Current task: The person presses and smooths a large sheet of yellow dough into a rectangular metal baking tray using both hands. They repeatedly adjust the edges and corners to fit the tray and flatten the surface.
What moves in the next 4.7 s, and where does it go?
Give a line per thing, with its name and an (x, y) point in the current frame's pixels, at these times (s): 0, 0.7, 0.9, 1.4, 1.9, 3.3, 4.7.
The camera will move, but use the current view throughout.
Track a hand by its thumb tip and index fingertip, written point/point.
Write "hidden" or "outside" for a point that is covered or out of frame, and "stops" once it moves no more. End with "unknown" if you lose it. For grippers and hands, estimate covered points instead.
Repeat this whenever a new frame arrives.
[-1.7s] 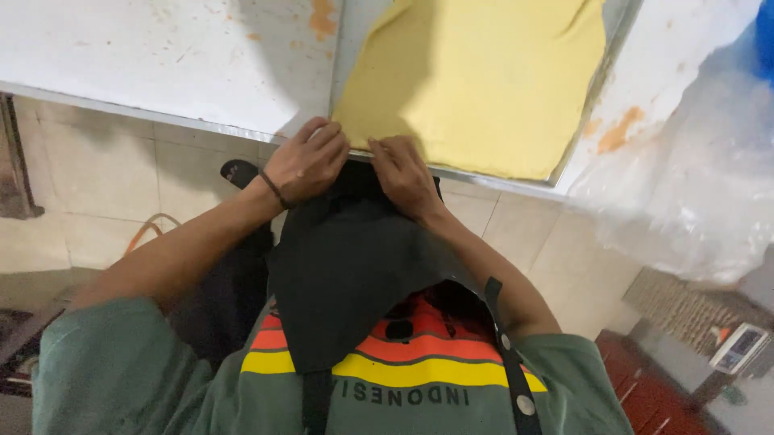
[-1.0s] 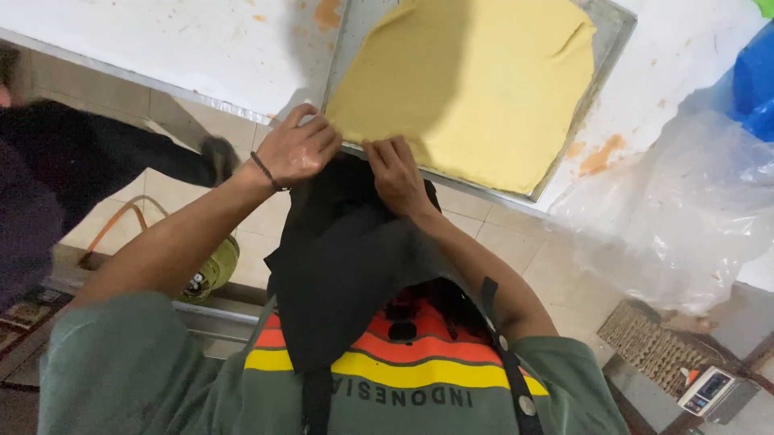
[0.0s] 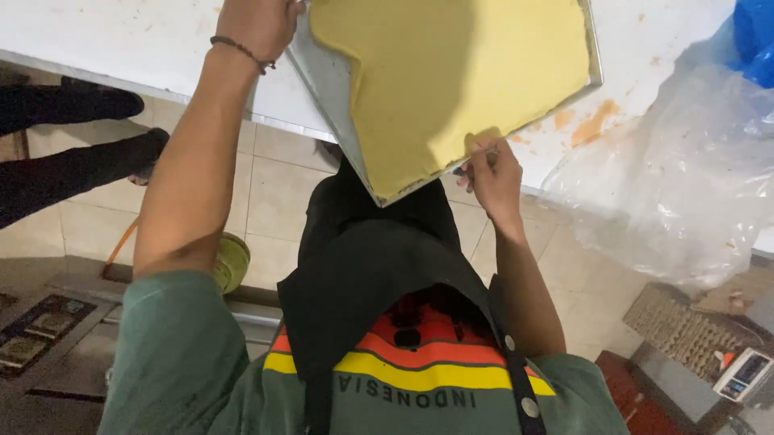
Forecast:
rectangular metal baking tray: (438, 60) (321, 82) (324, 81) (309, 71) stops
sheet of yellow dough: (450, 63) (322, 79) (322, 79) (309, 73) (304, 64) (302, 77) (313, 87)
right hand: (475, 142)/(473, 158) (437, 85)/(438, 88) (420, 72)/(407, 45) (319, 124)/(319, 119) (338, 133)/(346, 102) (392, 135)/(390, 135) (416, 112)/(411, 116)

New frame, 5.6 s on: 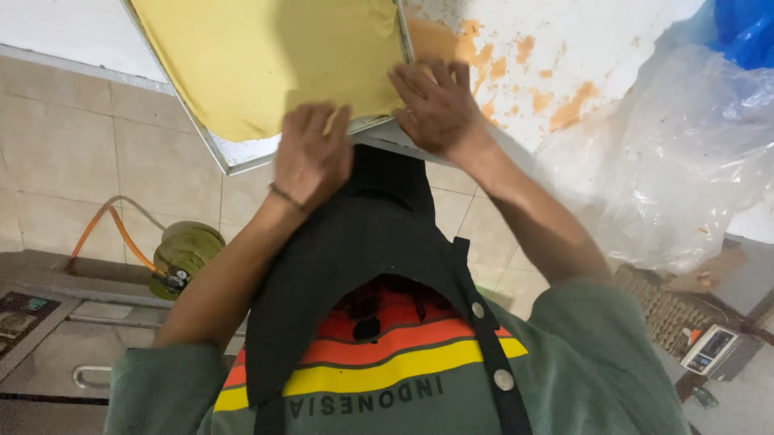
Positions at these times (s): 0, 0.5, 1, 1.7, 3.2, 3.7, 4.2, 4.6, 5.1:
sheet of yellow dough: (273, 51) (269, 37) (264, 22) (255, 8) (264, 55) (269, 51) (279, 62) (301, 78) (303, 80)
left hand: (346, 130)/(348, 108) (370, 121)/(373, 81) (377, 56)/outside (375, 60)/outside (369, 105)/(371, 20) (260, 161)/(269, 129) (280, 139)/(284, 144) (295, 135)/(294, 145) (310, 146)/(302, 132)
right hand: (393, 112)/(392, 76) (378, 89)/(389, 36) (380, 39)/outside (365, 53)/outside (405, 54)/(395, 30) (379, 116)/(400, 55) (388, 138)/(408, 79) (361, 135)/(362, 131) (349, 124)/(352, 123)

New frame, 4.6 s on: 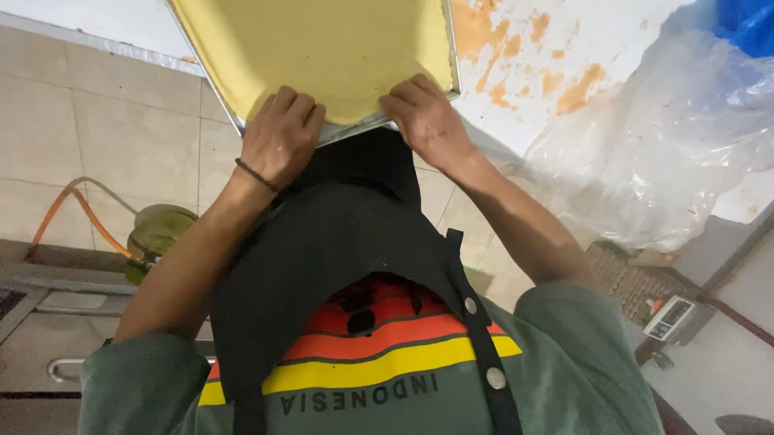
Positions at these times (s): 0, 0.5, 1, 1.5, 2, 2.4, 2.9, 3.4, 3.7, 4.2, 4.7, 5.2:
sheet of yellow dough: (319, 48) (324, 50) (322, 52) (319, 53) (323, 48) (322, 54) (318, 50) (327, 62) (325, 63) (321, 59) (325, 66) (328, 66)
left hand: (311, 112)/(309, 123) (327, 124)/(321, 109) (327, 139)/(321, 142) (373, 124)/(365, 113) (397, 118)/(401, 103) (402, 112)/(408, 103) (396, 117)/(408, 104) (282, 135)/(281, 136) (281, 127)/(283, 134) (268, 141)/(277, 140) (282, 153)/(278, 155) (330, 143)/(326, 126)
right hand: (382, 113)/(382, 108) (372, 100)/(375, 100) (381, 133)/(383, 104) (415, 109)/(416, 104) (431, 104)/(428, 95) (433, 99)/(436, 95) (430, 105)/(440, 69) (369, 136)/(382, 91) (293, 128)/(305, 132) (301, 143)/(296, 130) (337, 136)/(341, 127) (346, 129)/(347, 128)

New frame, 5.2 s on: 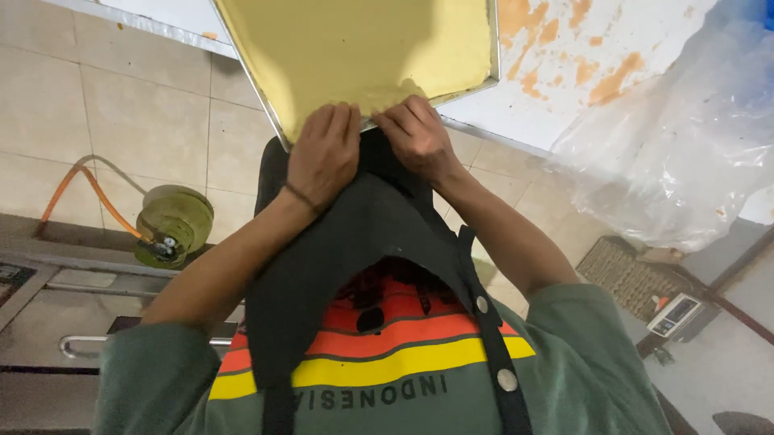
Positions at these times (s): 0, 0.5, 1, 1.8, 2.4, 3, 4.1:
rectangular metal baking tray: (360, 51) (360, 51) (360, 51) (369, 39) (391, 44) (393, 21) (381, 37)
sheet of yellow dough: (360, 51) (360, 53) (363, 58) (370, 40) (391, 45) (392, 21) (381, 37)
left hand: (357, 132)/(354, 114) (371, 129)/(366, 120) (377, 127)/(377, 116) (342, 131)/(342, 121) (349, 140)/(346, 134) (361, 136)/(355, 130) (358, 151)/(356, 146)
right hand: (376, 119)/(376, 117) (389, 110)/(392, 115) (396, 106)/(399, 112) (358, 122)/(355, 121) (386, 131)/(386, 127) (364, 142)/(372, 125) (364, 147)/(369, 141)

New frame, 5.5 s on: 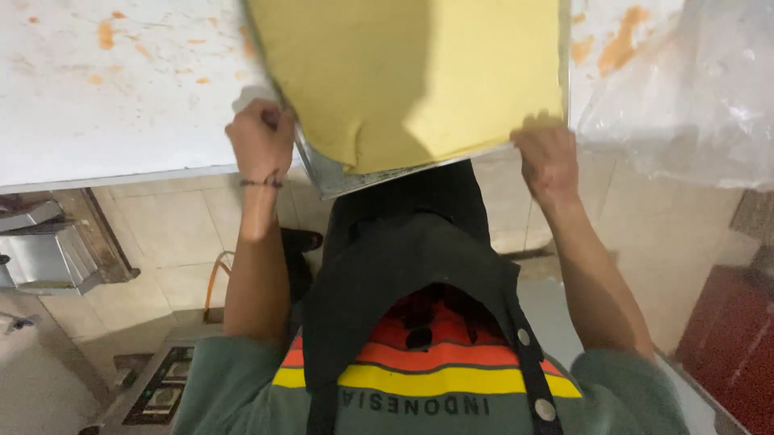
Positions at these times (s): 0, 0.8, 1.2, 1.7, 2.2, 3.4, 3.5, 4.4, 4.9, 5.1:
rectangular metal baking tray: (409, 60) (391, 75) stops
sheet of yellow dough: (411, 60) (411, 59) (382, 75) (382, 68) (375, 78) (404, 94) (402, 96) (375, 83) (380, 76) (387, 81)
left hand: (289, 113)/(282, 116) (377, 156)/(372, 156) (367, 145)/(376, 136) (373, 153)/(388, 131) (368, 187)/(371, 182) (371, 197)/(367, 193) (366, 196)/(365, 192) (398, 151)/(401, 143) (438, 132)/(446, 122) (450, 121)/(458, 109)
right hand: (521, 135)/(514, 134) (395, 161)/(399, 155) (422, 147)/(414, 132) (412, 147)/(414, 133) (389, 179)/(389, 176) (388, 182)/(391, 165) (405, 169)/(410, 152) (461, 127)/(464, 116) (477, 109)/(475, 99) (483, 103)/(483, 95)

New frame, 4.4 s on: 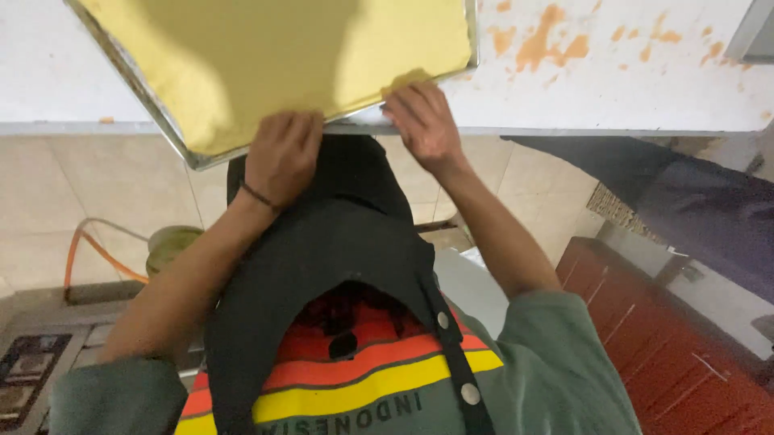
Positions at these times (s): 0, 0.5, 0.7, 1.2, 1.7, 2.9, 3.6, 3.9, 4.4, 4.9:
rectangular metal baking tray: (284, 51) (284, 51) (284, 51) (284, 51) (284, 51) outside outside outside outside outside
sheet of yellow dough: (287, 51) (293, 42) (302, 51) (299, 28) (303, 25) outside outside (271, 1) outside outside
left hand: (313, 137)/(317, 128) (360, 120)/(370, 110) (374, 109)/(383, 97) (432, 128)/(418, 69) (471, 92)/(456, 8) outside outside outside outside outside
right hand: (387, 119)/(390, 106) (404, 101)/(403, 89) (410, 94)/(411, 85) (430, 100)/(454, 33) (449, 77)/outside (491, 38)/(475, 14) (486, 35)/(483, 39) (474, 15)/(473, 34) outside outside

